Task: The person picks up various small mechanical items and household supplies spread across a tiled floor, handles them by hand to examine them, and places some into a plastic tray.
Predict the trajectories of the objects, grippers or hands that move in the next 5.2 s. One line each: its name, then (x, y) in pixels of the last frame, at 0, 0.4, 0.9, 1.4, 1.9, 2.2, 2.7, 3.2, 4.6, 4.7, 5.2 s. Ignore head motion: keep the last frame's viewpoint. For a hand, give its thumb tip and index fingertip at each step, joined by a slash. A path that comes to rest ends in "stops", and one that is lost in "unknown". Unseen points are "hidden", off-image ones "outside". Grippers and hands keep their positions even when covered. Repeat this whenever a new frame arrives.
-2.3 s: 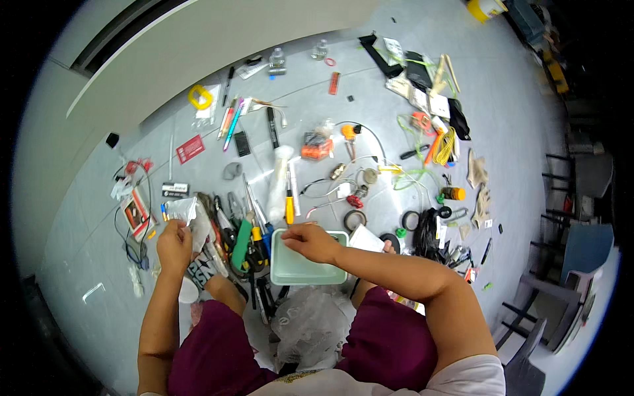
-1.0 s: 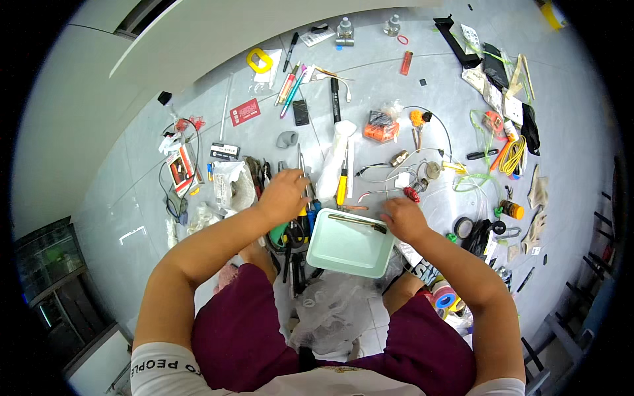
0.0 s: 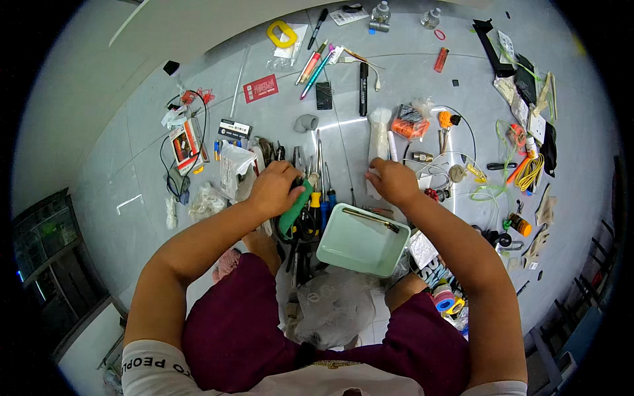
thick black marker: (364, 89) (364, 89) (364, 89) (306, 100) (372, 164) (437, 257) (448, 222) (419, 207) (361, 234) (328, 258) hidden
long white plastic packet: (377, 148) (360, 159) (325, 170) stops
left hand: (300, 192)/(297, 177) (297, 192)/(293, 178) (304, 145)/(301, 132) (294, 110)/(286, 92) (351, 177)/(343, 208) (421, 242)/(395, 276) (373, 237)/(372, 216) (385, 212)/(382, 196) (349, 228)/(346, 203) (334, 208)/(328, 191) (302, 121)/(301, 113)
right hand: (368, 177)/(375, 167) (363, 174)/(371, 148) (362, 137)/(364, 121) (321, 120)/(324, 107) (367, 147)/(380, 162) (443, 229)/(453, 244) (443, 215)/(444, 211) (411, 204)/(416, 199) (359, 223)/(360, 234) (321, 254)/(328, 254) (317, 255)/(312, 250)

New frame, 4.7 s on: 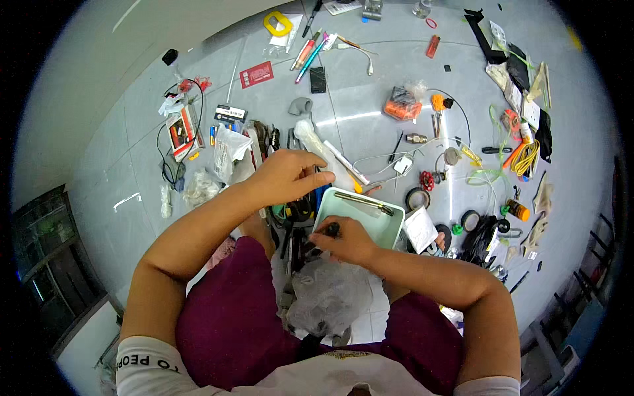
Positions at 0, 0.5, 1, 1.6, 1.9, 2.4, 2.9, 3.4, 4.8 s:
teal mermaid-tail pen: (310, 59) (310, 59) (315, 52) (303, 81) (360, 154) (399, 187) (415, 198) (418, 204) (419, 204)
pink and olive pen: (304, 51) (304, 51) (308, 47) (301, 67) (367, 139) (374, 181) (384, 177) (388, 189) (388, 186)
thin silver metal tool: hidden hidden hidden hidden hidden (386, 183) (389, 173) (397, 190) (396, 187)
left hand: (329, 183)/(323, 169) (297, 104)/(296, 96) (311, 68)/(295, 57) (308, 87)/(310, 86) (365, 157)/(374, 161) (370, 187)/(376, 194) (381, 194)/(378, 197) (381, 203)/(382, 213) (382, 201)/(381, 209)
right hand: (316, 234)/(323, 235) (312, 240)/(308, 235) (310, 244)/(311, 239) (356, 194)/(355, 188) (385, 143)/(376, 149) (432, 168)/(421, 167) (424, 183)/(415, 195) (429, 188)/(415, 194) (424, 194)/(412, 196)

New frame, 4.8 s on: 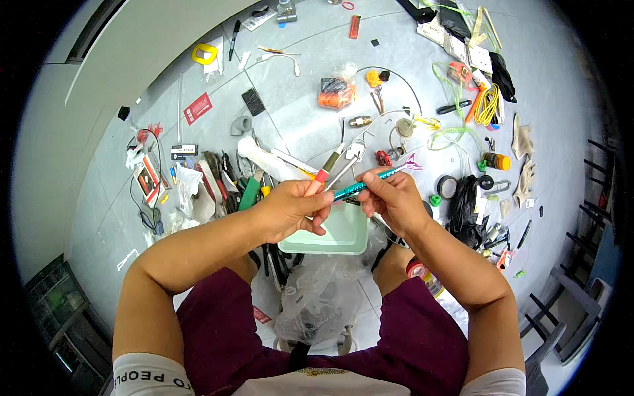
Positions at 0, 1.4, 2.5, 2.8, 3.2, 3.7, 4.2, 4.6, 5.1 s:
pink and olive pen: (322, 175) (395, 193) (332, 158) (338, 172) (335, 170) (345, 178) (354, 177) (354, 195) (374, 162)
thin silver metal tool: (340, 174) (393, 198) hidden hidden hidden hidden hidden hidden (343, 209)
left hand: (329, 192)/(333, 201) (403, 201)/(407, 213) (339, 164)/(339, 184) (337, 166)/(349, 178) (336, 173)/(341, 170) (343, 172)/(350, 175) (357, 188)/(360, 184) (352, 200)/(359, 196) (343, 178)/(342, 170)
right hand: (371, 173)/(361, 179) (482, 223)/(474, 222) (354, 230)/(353, 224) (341, 225)/(341, 222) (350, 216)/(349, 214) (354, 215)/(359, 188) (362, 218)/(363, 194) (360, 213)/(354, 194) (375, 170)/(374, 157)

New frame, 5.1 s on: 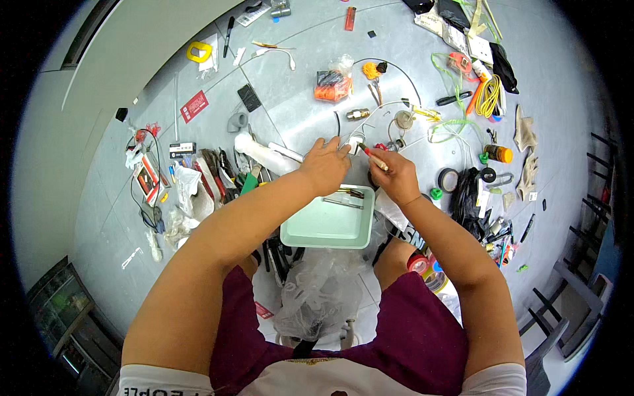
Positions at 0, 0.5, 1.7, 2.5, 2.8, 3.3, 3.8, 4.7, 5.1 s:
pink and olive pen: (371, 155) (366, 162) (417, 201) hidden hidden hidden hidden hidden hidden
clear bag of orange and black parts: (333, 85) (333, 85) (333, 85) (333, 85) (333, 85) (333, 85) (333, 85) (342, 90) (364, 95)
left hand: (341, 172)/(340, 164) (340, 172)/(341, 163) (394, 199)/(393, 195) (396, 217)/(398, 197) (386, 212)/(387, 197) (322, 156)/(319, 148) (311, 150)/(310, 143) (294, 128)/(291, 120) (256, 112)/(245, 105)
right hand: (373, 163)/(371, 150) (366, 165)/(366, 154) (454, 196)/(423, 190) (498, 236)/(493, 233) (476, 209)/(479, 209) (365, 140)/(363, 129) (353, 122)/(350, 116) (332, 107)/(330, 90) (314, 105)/(316, 100)

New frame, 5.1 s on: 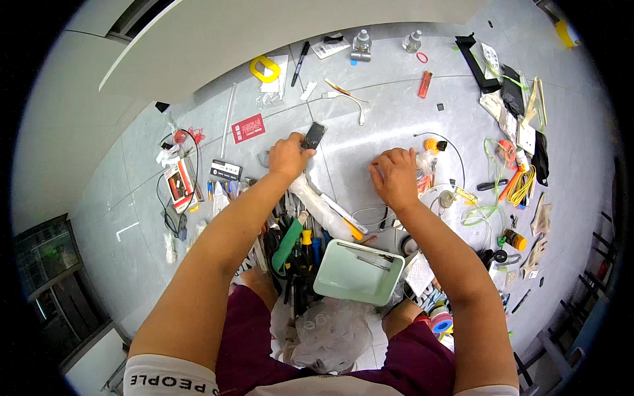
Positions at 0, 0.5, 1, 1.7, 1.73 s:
flat black rectangular case: (314, 137) (323, 146) (348, 158) (364, 178) (364, 179)
left hand: (311, 152)/(301, 141) (352, 176)/(343, 157) (338, 162)/(344, 157) (352, 171)/(358, 156) (353, 171)/(359, 156)
right hand: (374, 169)/(377, 163) (365, 173)/(371, 161) (370, 173)/(370, 164) (371, 187)/(369, 187) (371, 188)/(371, 190)

